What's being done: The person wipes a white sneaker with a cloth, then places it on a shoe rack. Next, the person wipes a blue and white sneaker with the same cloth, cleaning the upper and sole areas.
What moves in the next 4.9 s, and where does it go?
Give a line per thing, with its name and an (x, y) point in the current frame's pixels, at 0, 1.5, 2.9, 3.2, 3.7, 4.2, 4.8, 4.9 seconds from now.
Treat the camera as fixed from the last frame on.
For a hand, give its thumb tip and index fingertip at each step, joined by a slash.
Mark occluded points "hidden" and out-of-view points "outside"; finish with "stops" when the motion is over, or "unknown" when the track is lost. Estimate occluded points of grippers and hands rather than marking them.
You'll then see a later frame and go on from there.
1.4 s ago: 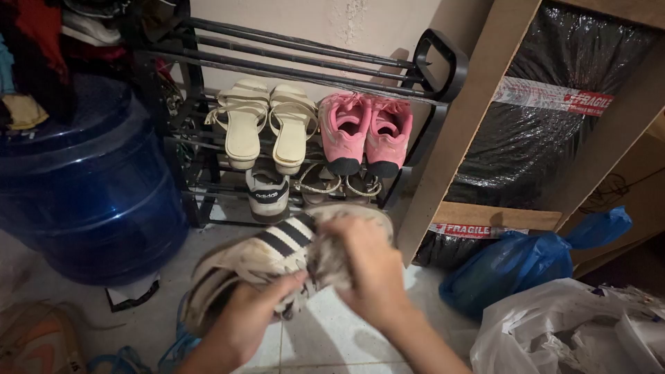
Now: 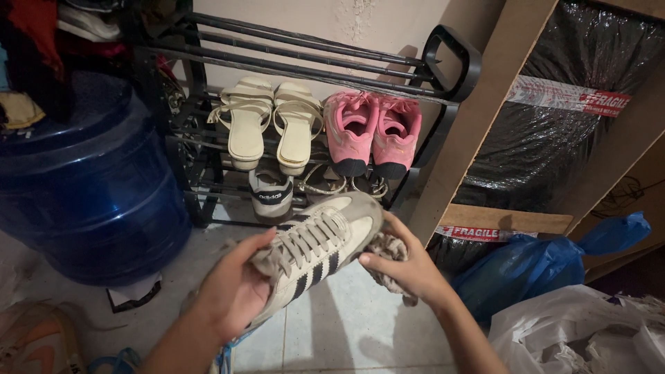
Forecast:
white sneaker with black stripes: (301, 258) (269, 242) (243, 224) (249, 209) (277, 215) (299, 238) (283, 259) (278, 269)
beige cloth: (389, 260) (323, 290) (311, 322) (293, 288) (317, 291) (339, 293) (336, 299) (346, 282)
left hand: (270, 228)/(274, 235) (280, 253)/(285, 233) (207, 202)/(238, 200) (226, 200)/(249, 191) (317, 257)/(318, 254) (302, 285)/(295, 227) (273, 260)/(270, 221) (261, 256)/(259, 237)
right hand: (363, 257)/(379, 207) (315, 296)/(309, 267) (303, 333)/(287, 301) (269, 315)/(299, 232) (289, 294)/(298, 271) (325, 274)/(327, 263) (322, 289)/(326, 277) (333, 274)/(335, 271)

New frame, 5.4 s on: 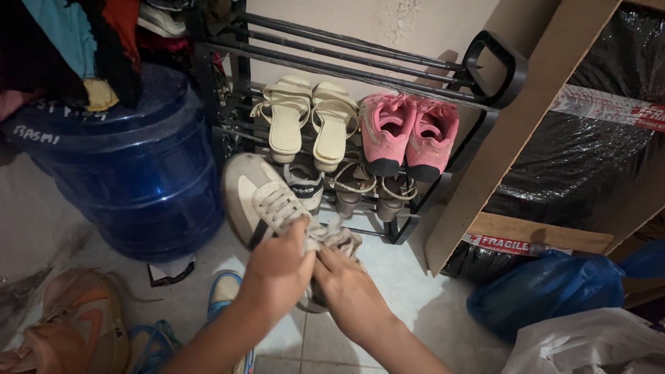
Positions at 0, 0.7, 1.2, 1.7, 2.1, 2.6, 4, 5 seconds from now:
white sneaker with black stripes: (283, 223) (300, 253) (297, 210) (299, 244) (295, 237) (305, 246) (330, 288) (319, 284)
beige cloth: (335, 243) (322, 292) (325, 279) (346, 276) (350, 269) (377, 255) (377, 262) (384, 246)
left hand: (311, 252)/(305, 220) (305, 254)/(312, 231) (313, 245)/(318, 219) (301, 246)/(302, 225) (291, 231)/(292, 213) (275, 230)/(275, 220) (339, 291)/(343, 278) (318, 247)/(326, 252)
right hand: (323, 291)/(313, 265) (326, 289)/(315, 287) (299, 341)/(320, 281) (346, 259)/(339, 261) (339, 283)/(355, 276) (390, 246)/(370, 250) (360, 302)/(358, 255) (366, 254)/(370, 225)

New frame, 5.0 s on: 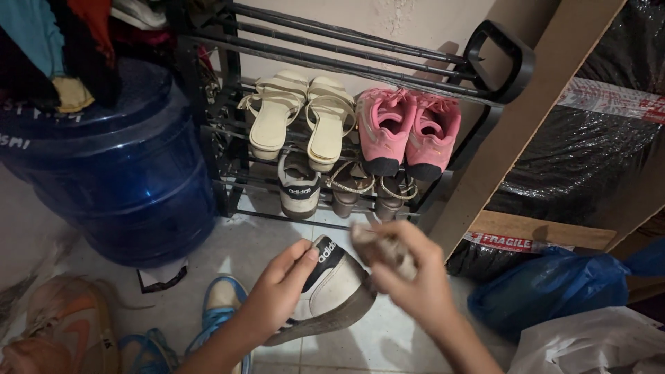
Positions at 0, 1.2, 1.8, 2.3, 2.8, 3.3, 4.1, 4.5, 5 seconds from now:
white sneaker with black stripes: (317, 293) (291, 308) (299, 295) (303, 304) (303, 294) (310, 287) (304, 290) (300, 289) (310, 290)
beige cloth: (384, 251) (332, 291) (348, 276) (352, 291) (357, 270) (375, 255) (356, 261) (349, 262) (361, 267)
left hand: (315, 254)/(324, 258) (308, 233)/(315, 249) (319, 214)/(322, 233) (323, 221)/(318, 244) (313, 221)/(318, 232) (314, 213)/(319, 227) (307, 212)/(309, 231) (302, 209)/(306, 228) (317, 209)/(320, 225)
right hand: (366, 260)/(369, 229) (342, 314)/(327, 284) (353, 308)/(338, 281) (357, 309)/(343, 290) (351, 307)/(335, 275) (357, 290)/(354, 258) (343, 301)/(342, 268) (337, 301)/(337, 273) (347, 305)/(345, 273)

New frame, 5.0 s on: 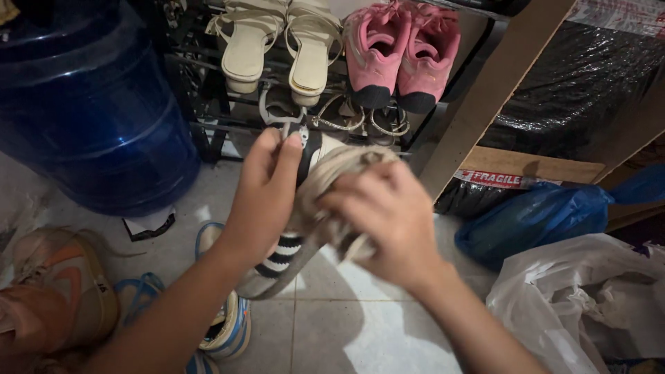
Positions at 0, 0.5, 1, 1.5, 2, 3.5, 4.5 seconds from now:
white sneaker with black stripes: (293, 223) (301, 222) (290, 227) (317, 217) (316, 224) (314, 216) (324, 201)
beige cloth: (345, 195) (360, 192) (336, 201) (390, 194) (375, 215) (391, 214) (403, 183)
left hand: (297, 137)/(301, 155) (300, 145)/(312, 153) (288, 150)/(296, 165) (309, 160)/(314, 175) (289, 162)/(300, 174) (285, 139)/(290, 168) (317, 131)/(305, 163)
right hand: (331, 236)/(328, 201) (334, 234)/(340, 204) (324, 238)/(314, 208) (375, 185)/(366, 169) (362, 190)/(354, 176) (387, 220)/(383, 197) (361, 184)/(341, 121)

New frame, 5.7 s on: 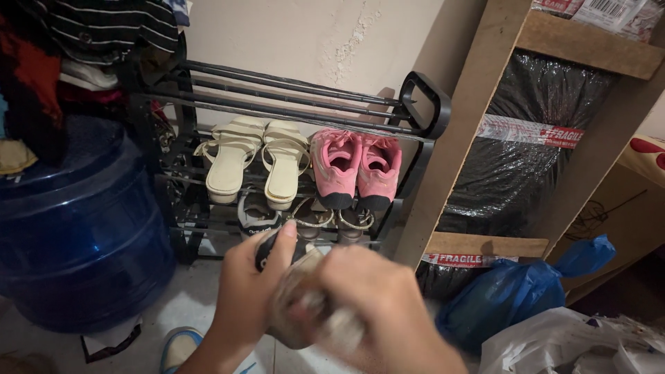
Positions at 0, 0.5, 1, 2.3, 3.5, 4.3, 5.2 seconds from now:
white sneaker with black stripes: (288, 291) (291, 291) (294, 284) (303, 281) (276, 281) (306, 205) (317, 291)
beige cloth: (327, 306) (338, 296) (340, 290) (343, 300) (317, 278) (362, 177) (387, 274)
left hand: (290, 231)/(290, 264) (285, 227)/(289, 258) (288, 225)/(290, 259) (301, 232)/(311, 247) (272, 228)/(290, 229) (325, 127)/(330, 142) (309, 221)/(316, 236)
right hand: (323, 303)/(329, 277) (320, 285)/(321, 259) (317, 291)/(321, 264) (325, 309)/(314, 281) (309, 305)/(292, 276) (354, 170)/(370, 158) (360, 258)/(362, 247)

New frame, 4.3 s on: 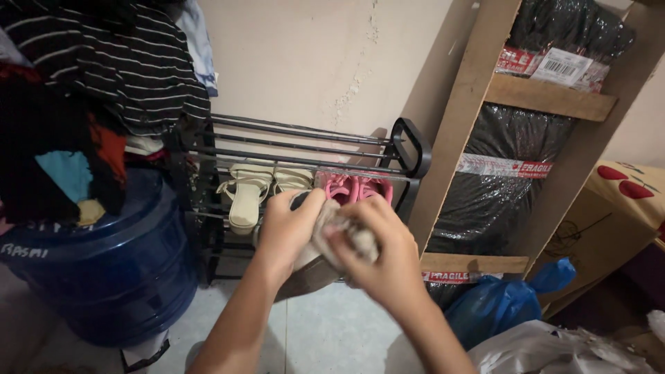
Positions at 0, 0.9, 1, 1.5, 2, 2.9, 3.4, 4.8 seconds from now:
white sneaker with black stripes: (306, 255) (314, 324) (319, 328) (316, 341) (303, 327) (327, 344) (324, 309) (322, 353)
beige cloth: (346, 237) (366, 311) (367, 308) (357, 335) (335, 337) (358, 307) (375, 303) (358, 310)
left hand: (319, 196)/(324, 203) (308, 270)/(313, 280) (309, 273)/(316, 285) (311, 281)/(318, 290) (300, 272)/(307, 280) (326, 288)/(315, 285) (292, 262)/(304, 297) (320, 295)/(329, 304)
right hand: (340, 233)/(352, 221) (346, 298)/(348, 289) (347, 305)/(349, 293) (339, 330)/(344, 311) (337, 337)/(339, 305) (339, 302)/(344, 290) (347, 292)/(352, 275) (339, 308)/(352, 293)

